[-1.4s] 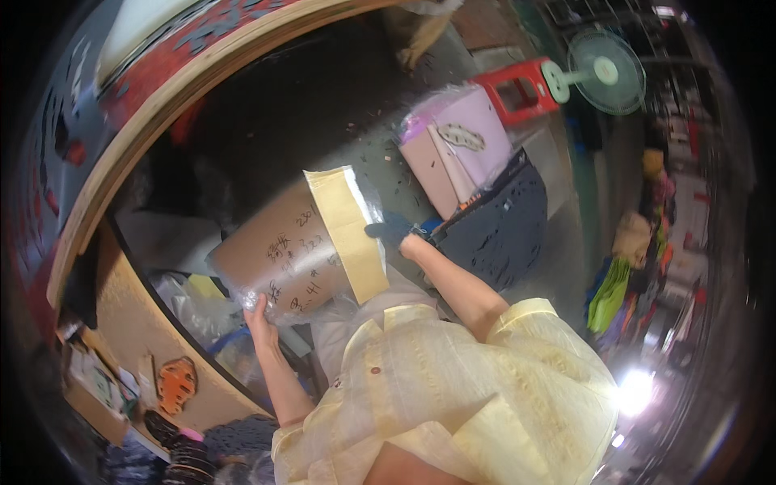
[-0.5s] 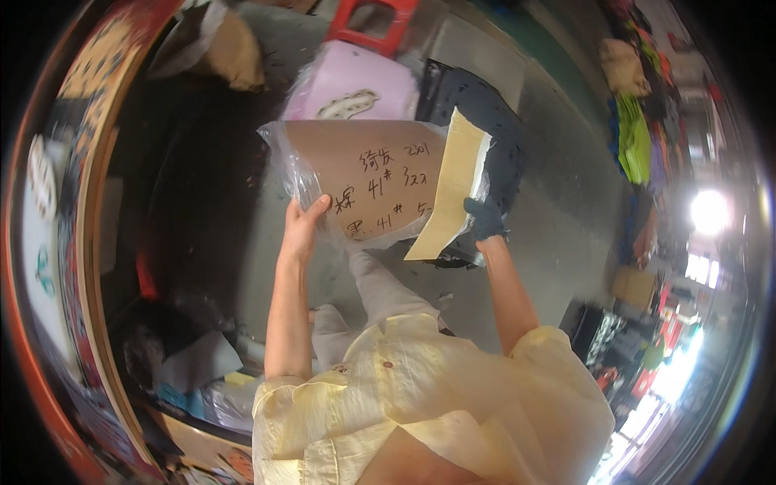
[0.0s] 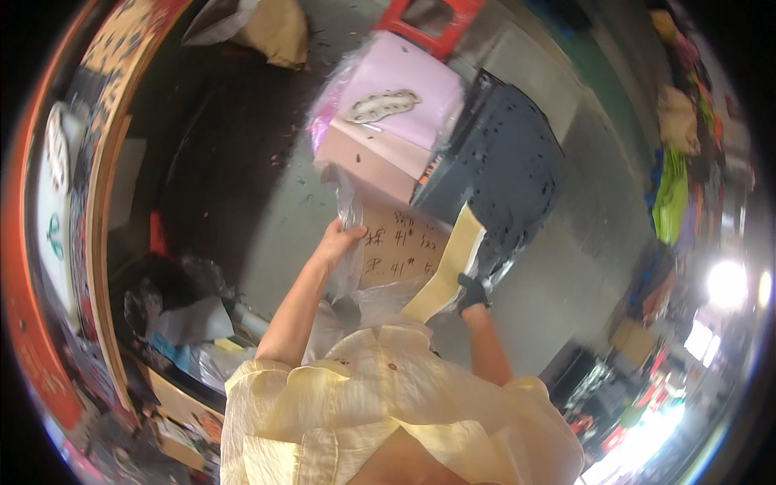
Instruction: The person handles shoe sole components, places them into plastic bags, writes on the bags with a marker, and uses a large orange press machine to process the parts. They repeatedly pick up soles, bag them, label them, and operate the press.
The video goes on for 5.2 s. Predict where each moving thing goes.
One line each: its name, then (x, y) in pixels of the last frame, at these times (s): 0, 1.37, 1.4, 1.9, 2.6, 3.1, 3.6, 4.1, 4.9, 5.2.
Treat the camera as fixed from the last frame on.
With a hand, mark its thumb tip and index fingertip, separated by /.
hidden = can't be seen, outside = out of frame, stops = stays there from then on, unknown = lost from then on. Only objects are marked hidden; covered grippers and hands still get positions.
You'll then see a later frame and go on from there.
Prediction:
plastic-wrapped brown cardboard with yellow strip: (400, 245) (397, 104) (397, 104) (405, 100) (410, 96) (414, 95) (384, 79) (384, 79) hidden hidden
white and metal shoe-shaped cutting die: (382, 107) hidden hidden hidden (353, 112) (358, 112) (290, 111) (191, 172) (132, 411) (110, 359)
left hand: (365, 228)/(364, 220) (297, 201)/(299, 200) (294, 192)/(296, 192) (319, 142)/(320, 139) (376, 131)/(374, 115) (359, 141)/(354, 123) (253, 143)/(309, 119) (183, 241)/(223, 161) (306, 399)/(307, 387) (301, 439)/(297, 429)
right hand: (461, 276)/(469, 264) (381, 219)/(387, 216) (375, 216)/(383, 212) (337, 138)/(357, 133) (390, 130)/(393, 134) (402, 128)/(402, 132) (344, 108)/(319, 119) (258, 101)/(220, 140) (89, 345)/(116, 355) (120, 375)/(106, 340)

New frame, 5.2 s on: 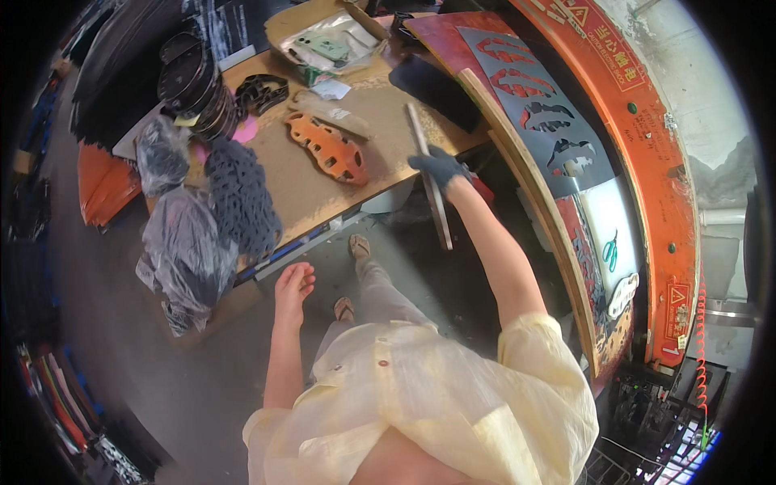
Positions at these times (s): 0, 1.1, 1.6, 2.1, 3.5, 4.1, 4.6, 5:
white and metal shoe-shaped cutting die: (429, 176) (396, 117) stops
small white paper note: (331, 90) (331, 90) (329, 93) (347, 101) (593, 186) (591, 184) (592, 177) (599, 162)
black marker: (297, 56) (297, 56) (297, 56) (291, 59) (617, 194) (641, 242) (625, 219) (610, 198)
green-handled scissors: (611, 251) (611, 251) (611, 251) (611, 251) (611, 251) (620, 265) (707, 243) hidden
left hand: (303, 265)/(309, 265) (346, 139)/(347, 139) (330, 120)/(322, 109) (346, 128)/(347, 119) (583, 188)/(587, 181) (578, 189)/(583, 181) (580, 195)/(588, 184) (593, 192)/(605, 177)
right hand: (413, 164)/(428, 152) (443, 187)/(443, 197) (357, 92)/(357, 94) (296, 76)/(303, 77) (599, 202)/(601, 211) (631, 254)/(629, 256) (706, 249)/(711, 245) (611, 223)/(609, 217)

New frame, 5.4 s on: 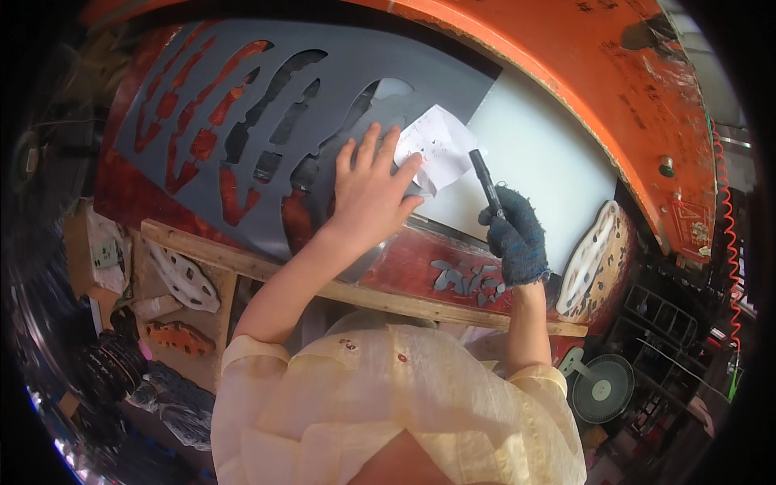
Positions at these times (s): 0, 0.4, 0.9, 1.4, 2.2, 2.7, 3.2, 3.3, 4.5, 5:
small white paper note: (436, 148) (444, 156) (444, 156) (441, 140) (452, 151) (171, 315) (151, 276) (153, 270) (143, 281) (143, 281)
black marker: (487, 184) (459, 225) (503, 301) (493, 157) (534, 156) (460, 158) (169, 329) (160, 316) (157, 266) (109, 254)
left hand: (412, 199)/(417, 160) (428, 231)/(463, 207) (408, 263)/(419, 240) (433, 185)/(440, 161) (438, 180)/(447, 169) (188, 330)/(184, 323) (164, 284)/(163, 278) (170, 279)/(166, 271) (123, 217)/(123, 216) (114, 241)/(118, 239)
right hand: (493, 220)/(491, 196) (471, 247)/(463, 223) (503, 303)/(513, 287) (481, 147)/(481, 148) (544, 149)/(534, 148) (500, 145)/(460, 122) (175, 325)/(172, 302) (166, 315)/(165, 293) (167, 272)/(161, 264) (110, 245)/(98, 241)

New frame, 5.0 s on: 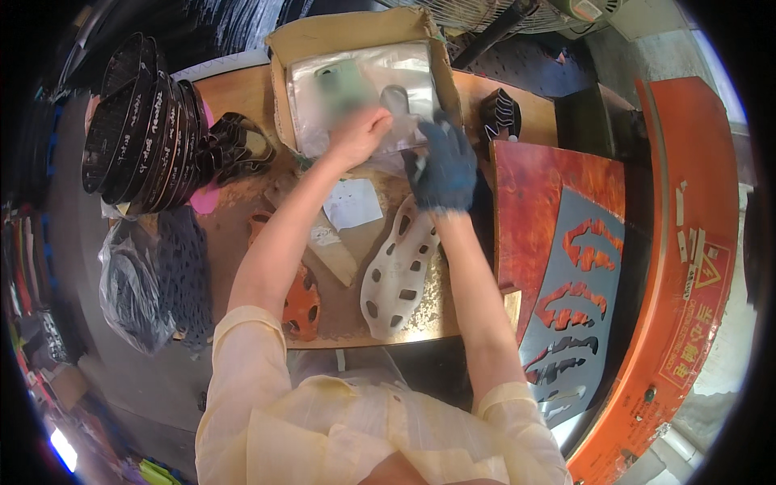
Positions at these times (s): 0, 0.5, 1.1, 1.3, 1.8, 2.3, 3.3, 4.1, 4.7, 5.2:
black marker: (420, 164) (552, 280) (518, 450) (511, 473) (543, 455) (519, 458) (574, 445) (573, 424) (563, 423) (559, 422)
translucent plastic bag: (398, 124) (449, 204) (554, 354) (550, 395) (569, 417) (561, 410) (574, 404) (563, 399) stops
left hand: (389, 123)/(385, 122) (384, 118)/(390, 110) (478, 216)/(483, 212) (517, 380)/(522, 376) (581, 419)/(587, 418) (543, 434)/(548, 430) (553, 412)/(557, 414) (548, 405)/(554, 393) (535, 409)/(558, 397) (534, 409)/(558, 397)
right hand: (415, 147)/(427, 127) (537, 283)/(541, 269) (533, 431)/(531, 426) (524, 459)/(526, 451) (545, 446)/(550, 445) (522, 448)/(525, 448) (576, 449)/(579, 435) (581, 417)/(579, 409) (562, 413)/(562, 411) (559, 412)/(557, 409)

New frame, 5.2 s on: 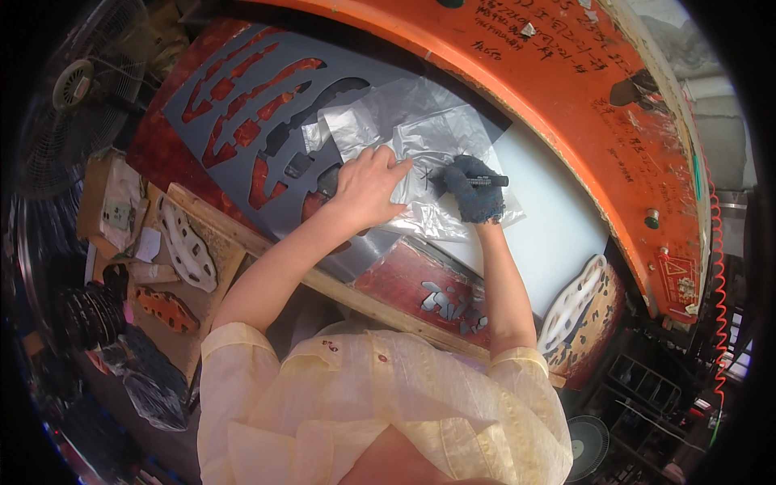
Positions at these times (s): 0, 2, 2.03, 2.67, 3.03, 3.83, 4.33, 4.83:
black marker: (475, 181) (503, 172) (501, 169) (499, 169) (473, 164) (482, 167) (484, 160) (491, 156)
translucent plastic bag: (418, 155) (415, 153) (414, 154) (409, 124) (406, 140) stops
left hand: (399, 205)/(408, 164) (402, 208)/(408, 164) (403, 209)/(408, 163) (420, 195)/(420, 133) (403, 219)/(399, 153) stops
right hand: (448, 173)/(447, 173) (475, 154)/(474, 160) (477, 154)/(476, 160) (473, 161)/(466, 157) (445, 162)/(445, 164) (453, 157)/(454, 163) (457, 152)/(457, 157) (465, 145)/(465, 149)

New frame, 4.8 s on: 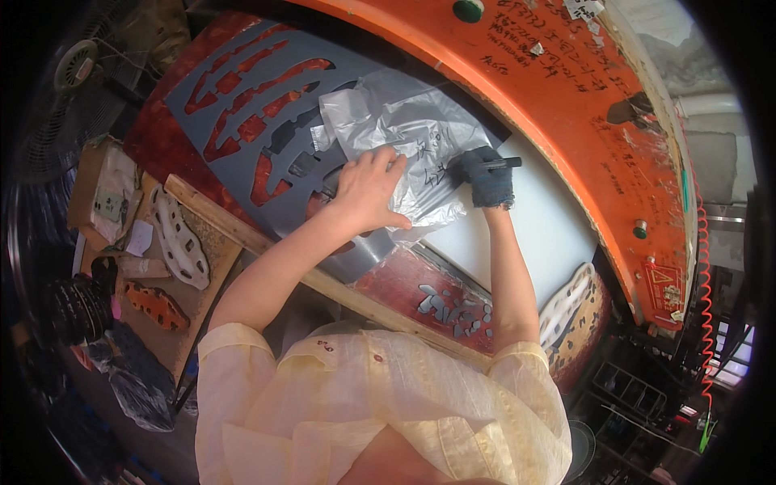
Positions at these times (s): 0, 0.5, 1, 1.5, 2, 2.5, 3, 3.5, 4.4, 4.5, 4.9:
black marker: (490, 165) (497, 167) (502, 163) (505, 163) (468, 174) (451, 178) (451, 187) (657, 199) hidden hidden hidden
translucent plastic bag: (407, 149) (408, 148) (408, 148) (409, 147) (402, 138) (397, 132) (396, 132) (400, 143) (236, 241) (190, 291) (167, 394)
right hand: (465, 154)/(464, 157) (474, 155)/(472, 162) (479, 154)/(477, 162) (486, 151)/(484, 159) (469, 165)/(454, 162) (429, 177)/(426, 177) (433, 175)/(426, 185) (641, 177)/(646, 161) (306, 341)/(288, 326) (265, 393)/(249, 386) (181, 397)/(183, 393)

